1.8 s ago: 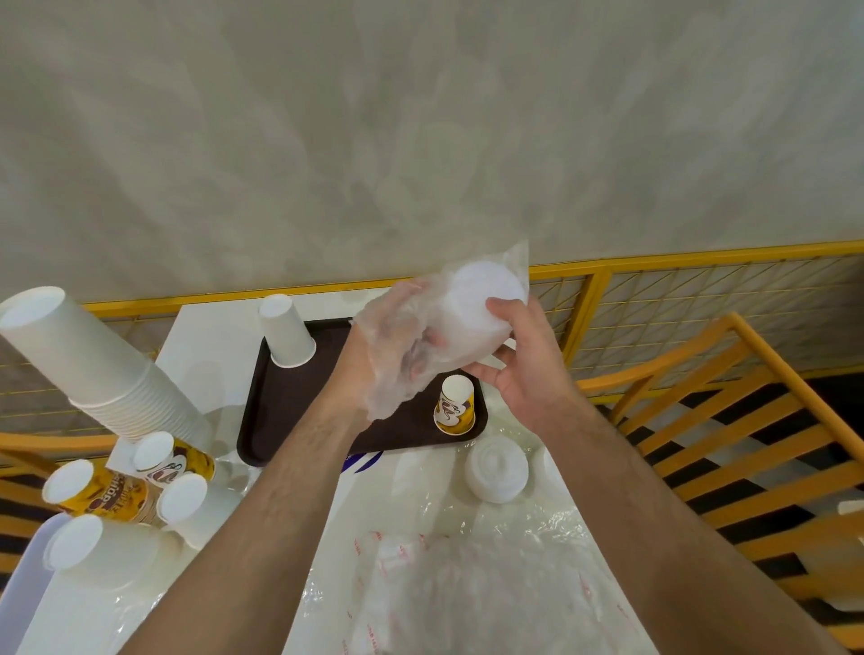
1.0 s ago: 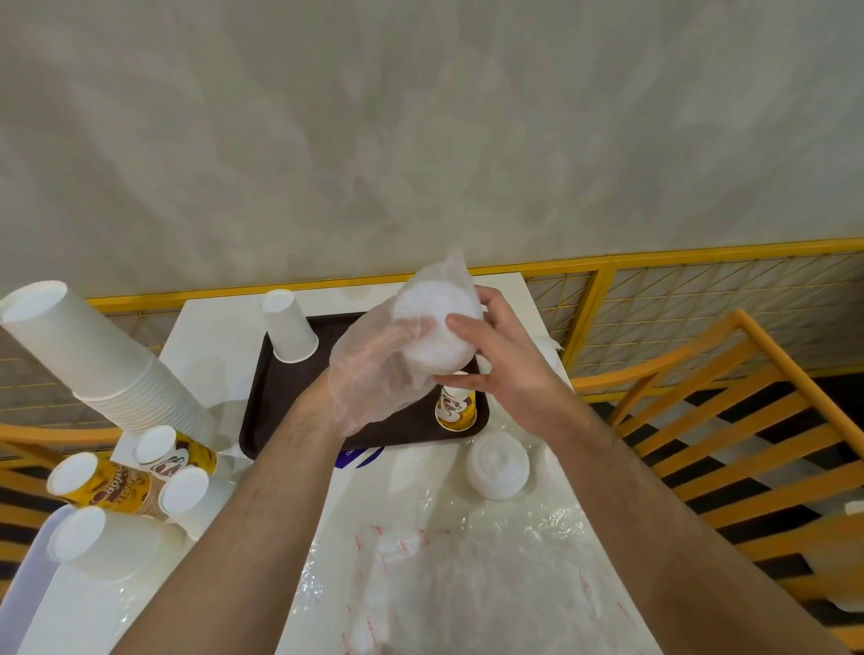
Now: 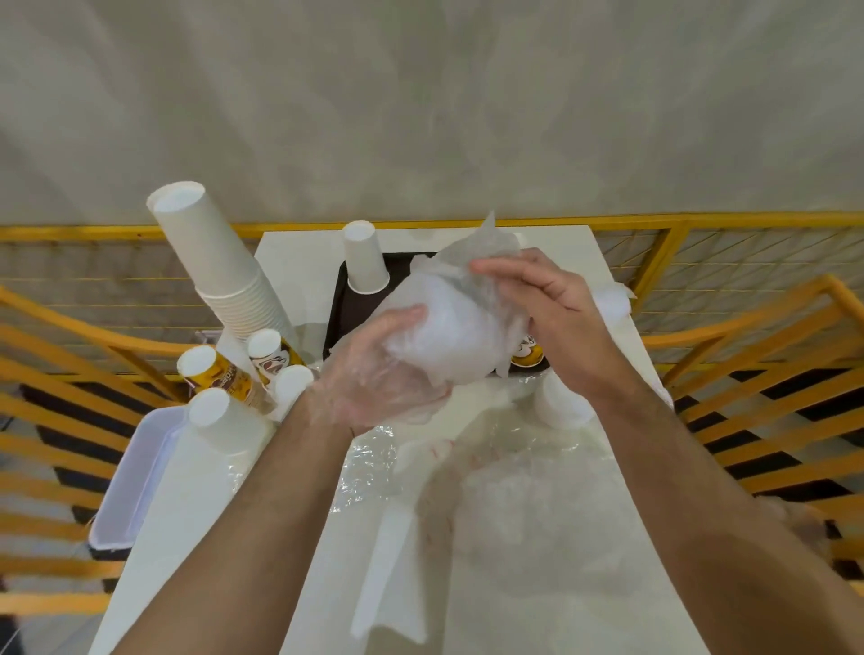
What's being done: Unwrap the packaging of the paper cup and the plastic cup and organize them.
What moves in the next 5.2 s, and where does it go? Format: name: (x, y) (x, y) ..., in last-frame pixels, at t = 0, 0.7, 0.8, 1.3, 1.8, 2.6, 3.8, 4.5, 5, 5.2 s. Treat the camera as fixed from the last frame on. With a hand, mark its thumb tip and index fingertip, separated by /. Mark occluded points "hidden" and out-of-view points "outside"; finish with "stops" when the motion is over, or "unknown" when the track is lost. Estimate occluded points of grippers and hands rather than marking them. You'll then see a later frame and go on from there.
stack of translucent plastic cups: (443, 328) (359, 357) (353, 351) (434, 354) (491, 364) (630, 324) (615, 351) stops
clear plastic bag: (432, 331) (487, 363) (493, 415) (525, 501) (538, 511) (556, 506) stops
stack of translucent plastic cups: (610, 304) (610, 304) (610, 304) (610, 304) (610, 304) (610, 304) (595, 281) (662, 187) (613, 216) (618, 209)
clear plastic bag: (616, 300) (616, 300) (616, 300) (616, 300) (616, 300) (616, 300) (592, 278) (584, 216) (531, 233) (522, 231)
left hand: (429, 315)/(445, 320) (357, 349)/(371, 339) (350, 343)/(365, 337) (435, 347)/(443, 338) (502, 357)/(492, 350) (639, 308)/(628, 320) (598, 308)/(602, 302) (525, 241)/(521, 252) (469, 213)/(462, 239) (446, 256)/(473, 259)
right hand: (500, 292)/(475, 266) (518, 380)/(525, 325) (531, 414)/(533, 368) (513, 473)/(520, 426) (531, 465)/(533, 450) (643, 314)/(630, 317) (578, 285)/(605, 270) (660, 185)/(668, 178) (608, 214)/(629, 212) (613, 206)/(614, 208)

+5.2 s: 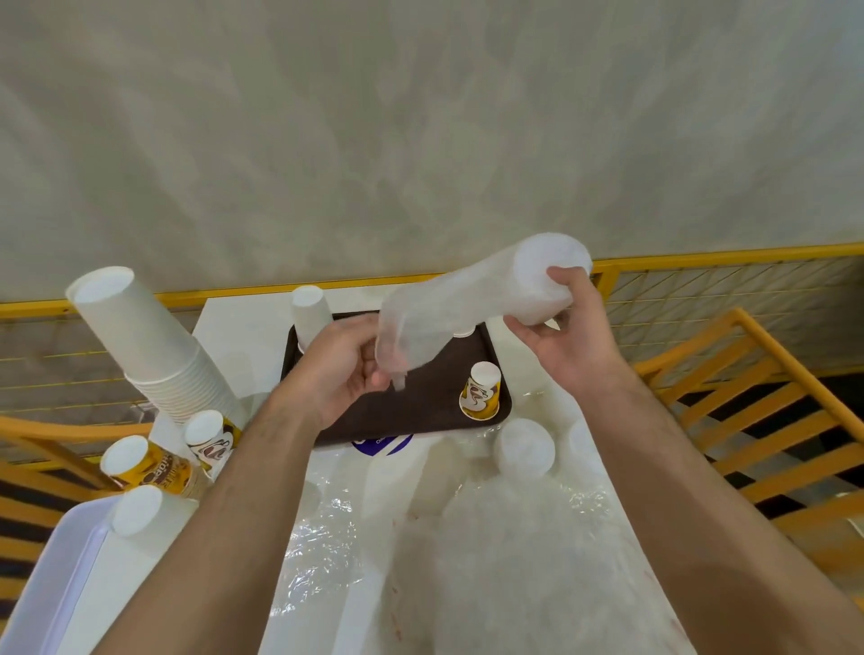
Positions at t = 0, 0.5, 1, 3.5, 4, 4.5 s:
stack of translucent plastic cups: (547, 275) (549, 279) (546, 285) (434, 330) (403, 343) (369, 399)
clear plastic bag: (462, 300) (463, 308) (476, 311) (410, 354) (422, 317) (478, 472)
left hand: (390, 330)/(416, 333) (364, 280)/(370, 288) (433, 333)/(436, 361) (408, 305)/(470, 305) (379, 320)/(432, 320) (368, 380)/(367, 378)
right hand: (541, 274)/(544, 272) (544, 283)/(529, 276) (543, 288)/(541, 279) (508, 287)/(514, 282) (495, 320)/(485, 249) (555, 519)/(550, 472)

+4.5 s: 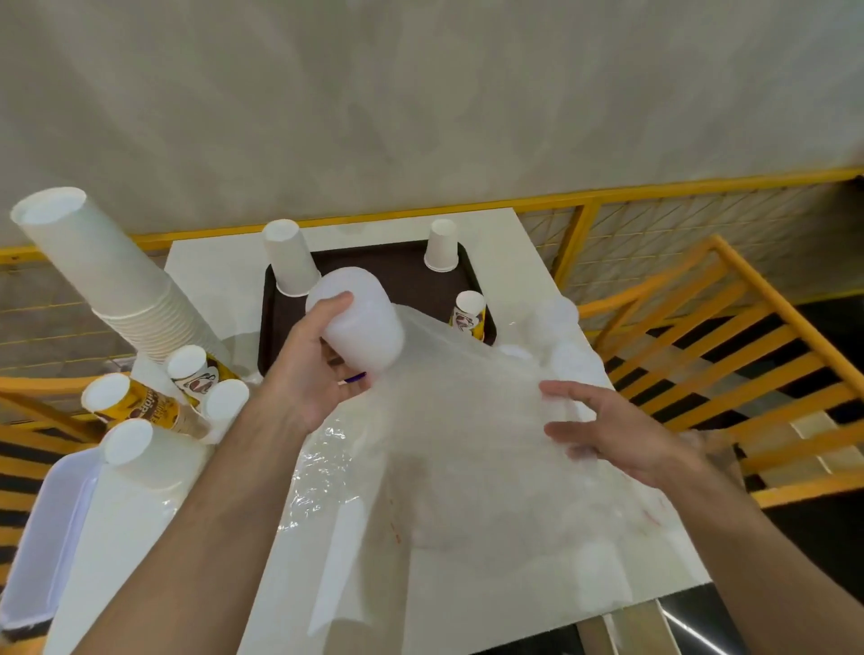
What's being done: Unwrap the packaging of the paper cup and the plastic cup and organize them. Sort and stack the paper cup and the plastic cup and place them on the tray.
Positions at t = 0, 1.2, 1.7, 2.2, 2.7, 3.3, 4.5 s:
stack of translucent plastic cups: (356, 319) (391, 335) (463, 328) (562, 224) (543, 262) (537, 297) (522, 275)
clear plastic bag: (466, 398) (480, 482) (498, 492) stops
left hand: (354, 297)/(353, 300) (393, 323)/(389, 320) (470, 313)/(459, 306) (573, 202)/(554, 218) (548, 249)/(538, 257) (543, 272)/(525, 282) (224, 312)/(236, 299)
right hand: (541, 426)/(536, 386) (476, 471)/(482, 437) (533, 382)/(527, 371) (581, 217)/(574, 219) (555, 251)/(555, 255) (547, 276)/(546, 288) (275, 263)/(260, 260)

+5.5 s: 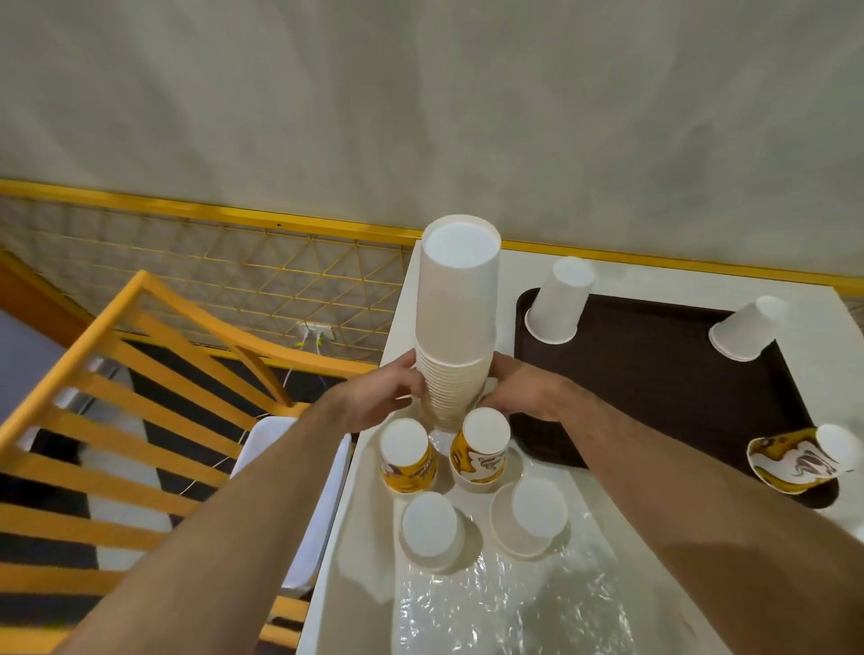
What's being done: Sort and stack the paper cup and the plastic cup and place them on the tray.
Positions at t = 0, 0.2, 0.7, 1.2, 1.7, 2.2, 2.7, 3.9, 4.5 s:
stack of large white paper cups: (456, 300) (457, 298) (465, 285) (448, 191) outside outside outside (568, 312) (568, 312)
stack of large white paper cups: (451, 394) (451, 394) (450, 388) (450, 340) (452, 268) (500, 232) (510, 204) (514, 194) (633, 112)
left hand: (427, 401)/(448, 361) (432, 406)/(450, 362) (435, 399)/(447, 365) (447, 382)/(442, 314) (489, 312)/(438, 234) (566, 234)/(481, 169) (554, 265)/(479, 210) (554, 268)/(482, 209) (631, 189)/(569, 140)
right hand: (461, 431)/(451, 369) (446, 424)/(444, 375) (456, 417)/(449, 361) (459, 366)/(451, 308) (457, 246)/(476, 156) (496, 205)/(520, 101) (636, 1)/outside (619, 282)/(656, 239) (635, 211)/(618, 123)

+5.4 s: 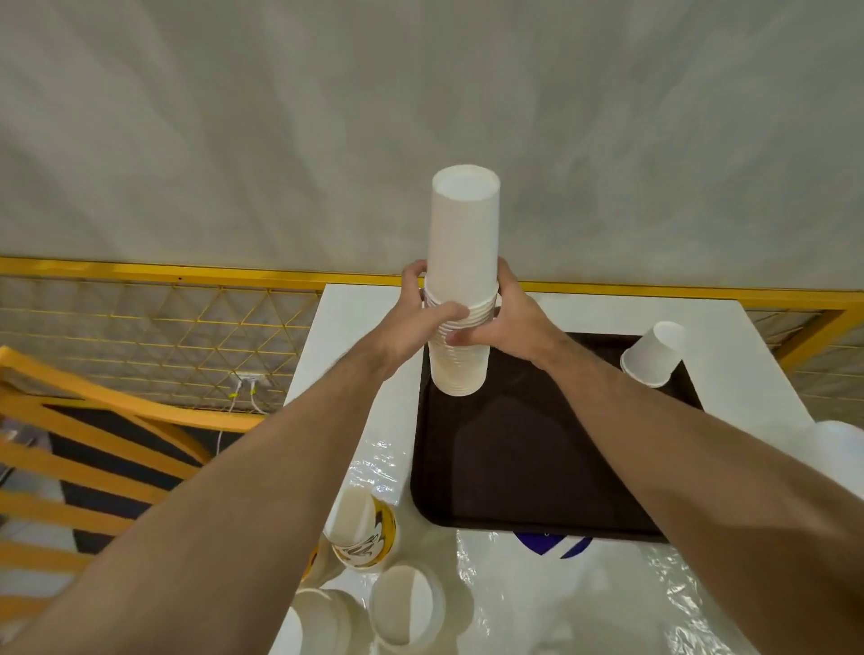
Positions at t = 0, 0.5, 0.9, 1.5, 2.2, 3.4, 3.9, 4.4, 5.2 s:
stack of small white paper cups: (408, 606) (408, 606) (408, 606) (412, 595) (480, 546) (665, 332) (669, 339) (671, 365) (671, 365)
left hand: (471, 309)/(437, 264) (468, 313)/(426, 264) (379, 382)/(393, 362) (386, 637)/(405, 572) (420, 632)/(434, 574) (485, 567)/(478, 545) (493, 548)/(490, 496) (347, 636)/(375, 603) outside/(271, 620)
right hand: (445, 342)/(472, 258) (458, 355)/(490, 271) (493, 406)/(486, 350) outside/(404, 572) (426, 622)/(475, 531) (635, 363)/(682, 331) (659, 353)/(718, 322) (463, 573)/(433, 552) outside/(312, 585)

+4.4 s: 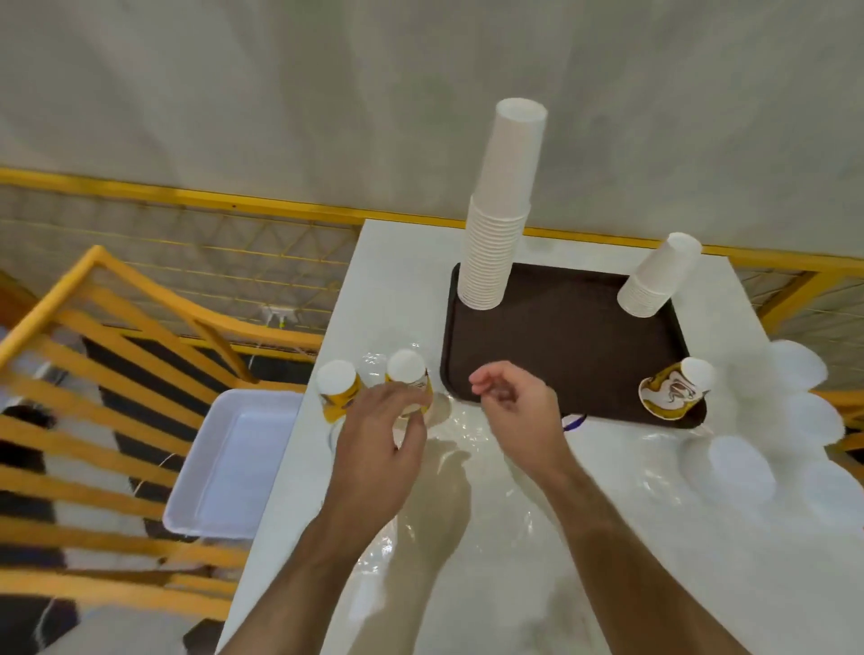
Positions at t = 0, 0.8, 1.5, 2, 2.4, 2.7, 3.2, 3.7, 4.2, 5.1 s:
stack of small white paper cups: (344, 439) (365, 449) (417, 436) (623, 303) (732, 198) (710, 217) (689, 240) stops
stack of yellow printed paper cups: (408, 374) (408, 374) (408, 374) (408, 374) (408, 374) (408, 374) (408, 374) (408, 374) (405, 388) (549, 353)
left hand: (417, 414)/(435, 400) (351, 439)/(345, 434) (374, 458)/(389, 449) (528, 399)/(522, 373) (541, 420)/(535, 396) (541, 417)/(533, 396) (536, 419)/(535, 390) (438, 450)/(448, 441) (410, 449)/(392, 395) (506, 430)/(505, 369)
right hand: (490, 405)/(471, 384) (337, 500)/(371, 421) (382, 490)/(413, 429) (577, 336)/(638, 289) (680, 225)/(736, 201) (663, 246)/(712, 226) (649, 275)/(700, 252) (507, 372)/(499, 338) (393, 437)/(414, 371) (504, 392)/(542, 348)

